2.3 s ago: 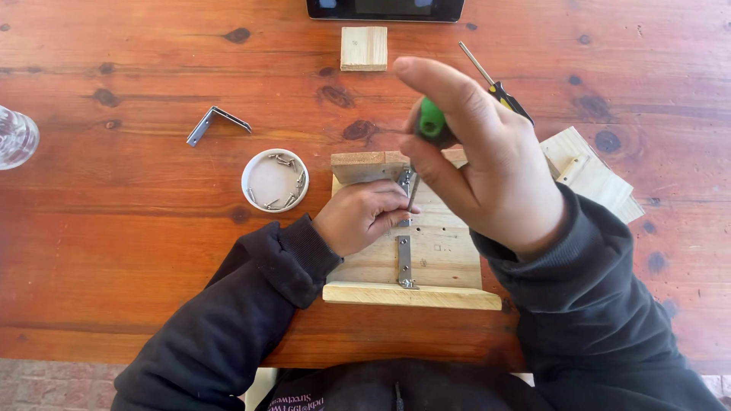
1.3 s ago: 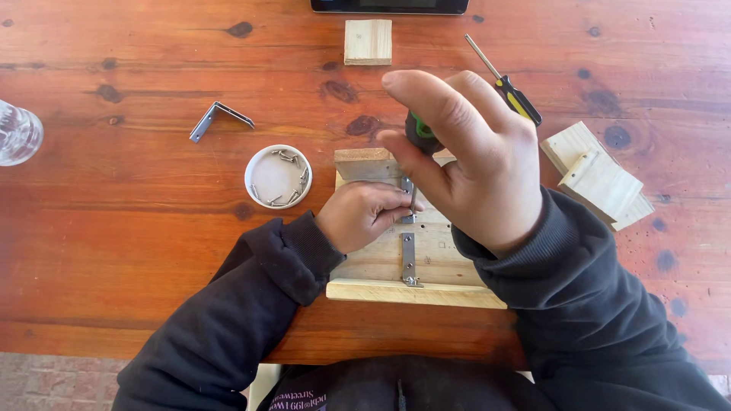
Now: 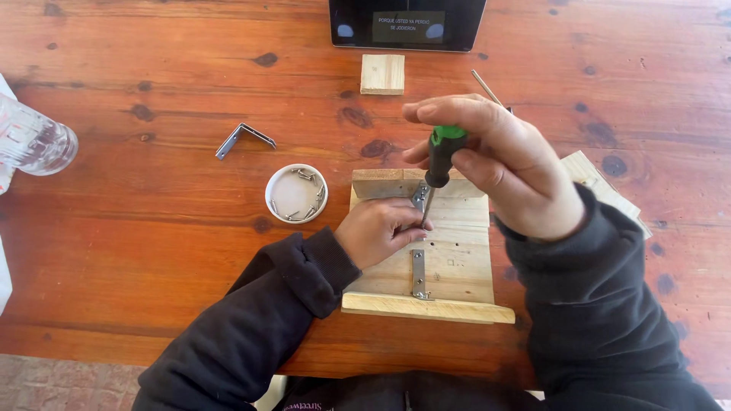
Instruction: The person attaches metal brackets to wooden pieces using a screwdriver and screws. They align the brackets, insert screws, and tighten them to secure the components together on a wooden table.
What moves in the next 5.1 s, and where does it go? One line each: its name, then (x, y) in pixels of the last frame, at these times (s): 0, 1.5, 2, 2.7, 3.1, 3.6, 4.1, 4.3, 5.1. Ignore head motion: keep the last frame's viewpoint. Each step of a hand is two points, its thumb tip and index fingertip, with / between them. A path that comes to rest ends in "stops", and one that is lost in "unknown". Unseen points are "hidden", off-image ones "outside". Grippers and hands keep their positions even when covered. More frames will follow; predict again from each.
green and black screwdriver: (439, 167) (463, 154) (464, 154) (458, 168) (449, 149) (455, 157) (462, 182) (456, 169) (429, 175)
right hand: (462, 152)/(428, 113) (489, 143)/(460, 107) (464, 155)/(478, 103) (477, 160)/(444, 110) (445, 135)/(443, 95) (418, 151)/(462, 118) (482, 168)/(454, 131) (466, 169)/(456, 119) (426, 180)/(396, 159)

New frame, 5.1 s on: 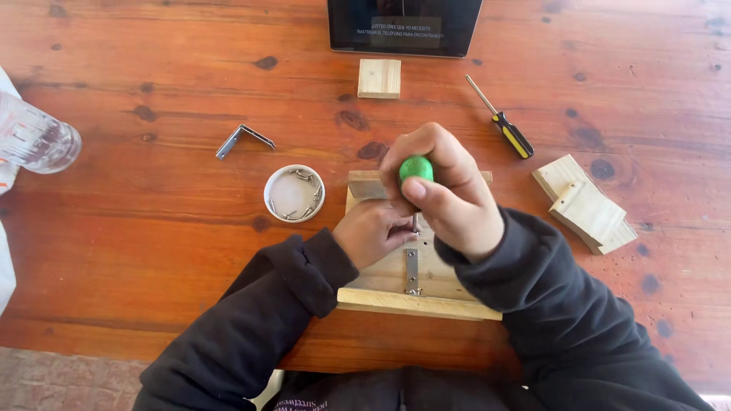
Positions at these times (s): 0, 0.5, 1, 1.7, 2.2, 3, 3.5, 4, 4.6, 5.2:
green and black screwdriver: (416, 180) (414, 172) (457, 150) (437, 166) (418, 143) (429, 146) (413, 137) (440, 115) (432, 163) (431, 141)
right hand: (412, 184)/(387, 165) (422, 166)/(390, 185) (455, 121)/(440, 124) (451, 173)/(443, 192) (414, 136)/(416, 162) (434, 116)/(405, 115) (396, 151)/(387, 147) (434, 117)/(421, 118) (442, 135)/(413, 132) (436, 142)/(423, 111)

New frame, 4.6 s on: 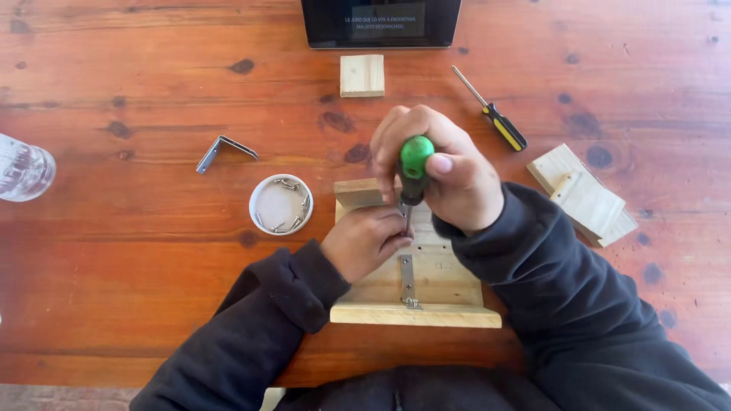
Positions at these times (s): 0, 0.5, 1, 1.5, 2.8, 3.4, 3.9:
green and black screwdriver: (413, 177) (411, 152) (701, 141) (602, 197) (619, 193) (441, 240) (446, 239)
long wooden plank: (560, 171) (560, 171) (560, 171) (568, 169) (575, 169) (407, 240) (405, 232)
short wooden block with drilled holes: (588, 203) (588, 203) (588, 203) (578, 198) (525, 219) stops
left hand: (411, 239)/(404, 236) (401, 240)/(401, 230) (387, 235)/(395, 236) (390, 232)/(397, 232) (370, 213)/(376, 206) (320, 227)/(341, 213) (321, 222)/(322, 215)
right hand: (422, 149)/(391, 142) (416, 154)/(401, 118) outside/(729, 98) (565, 223)/(586, 179) (571, 220)/(599, 173) (425, 271)/(413, 208) (423, 263)/(415, 208)

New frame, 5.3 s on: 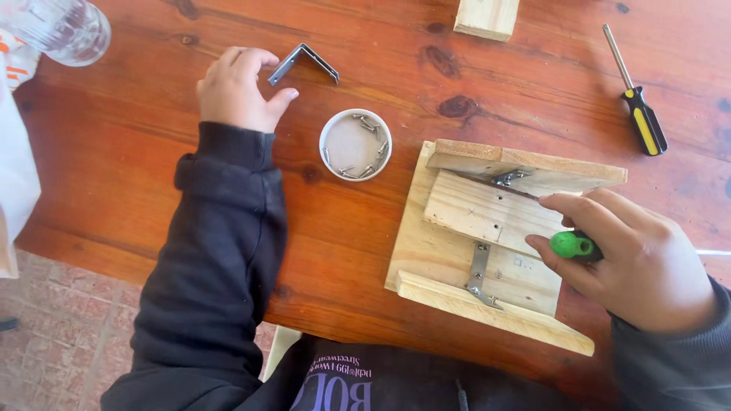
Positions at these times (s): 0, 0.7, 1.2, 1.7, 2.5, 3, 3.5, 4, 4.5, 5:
green and black screwdriver: (585, 247) (567, 240) (555, 246) (550, 252) (528, 277) stops
long wooden plank: (493, 215) (495, 213) (499, 234) (494, 239) (484, 242) stops
metal L-bracket: (302, 51) (383, 119) (511, 204) (484, 219) (478, 222) stops
left hand: (289, 93)/(279, 71) (352, 103)/(353, 106) (513, 178)/(517, 176) (493, 204)/(499, 193) (490, 209)/(478, 200) (479, 209)/(485, 202) (480, 205)/(484, 200) (480, 205)/(482, 201) stops
right hand: (535, 241)/(544, 204) (522, 255)/(548, 199) (517, 275)/(549, 210) (503, 281)/(529, 214) (519, 275)/(490, 245) (520, 276)/(492, 247) (516, 282)/(490, 245) stops

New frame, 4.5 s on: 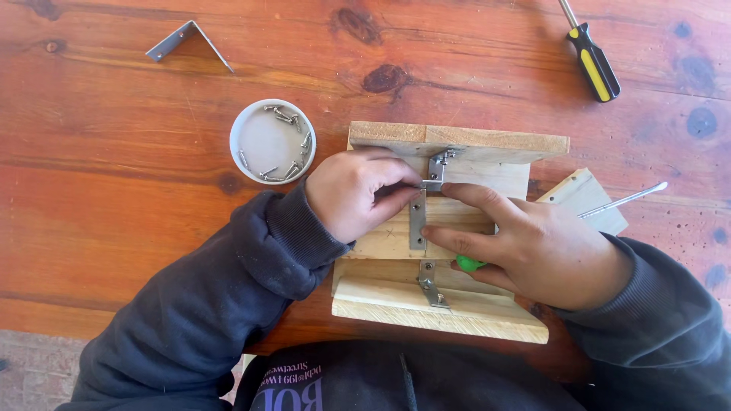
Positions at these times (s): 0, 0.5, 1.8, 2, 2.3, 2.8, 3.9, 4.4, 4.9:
left hand: (418, 193)/(419, 187) (417, 193)/(414, 187) (258, 132)/(258, 127) (286, 137)/(288, 122) (288, 123)/(287, 121) (299, 146)/(301, 134) (417, 216)/(419, 214) (427, 199)/(428, 200) (433, 207)/(429, 205)

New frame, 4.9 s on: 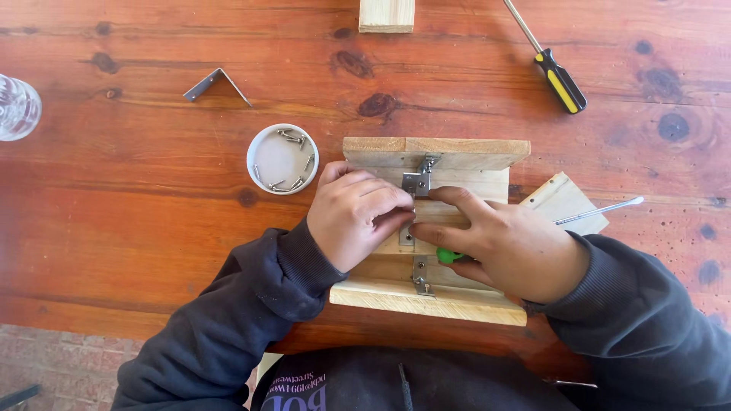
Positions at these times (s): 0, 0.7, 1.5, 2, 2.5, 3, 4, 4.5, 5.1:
left hand: (415, 209)/(410, 206) (404, 204)/(409, 201) (412, 215)/(410, 197) (410, 210)/(413, 199) (412, 210)/(415, 201) (412, 210)/(403, 205) (406, 209)/(412, 202) (409, 209)/(405, 204) (388, 264)/(394, 221)

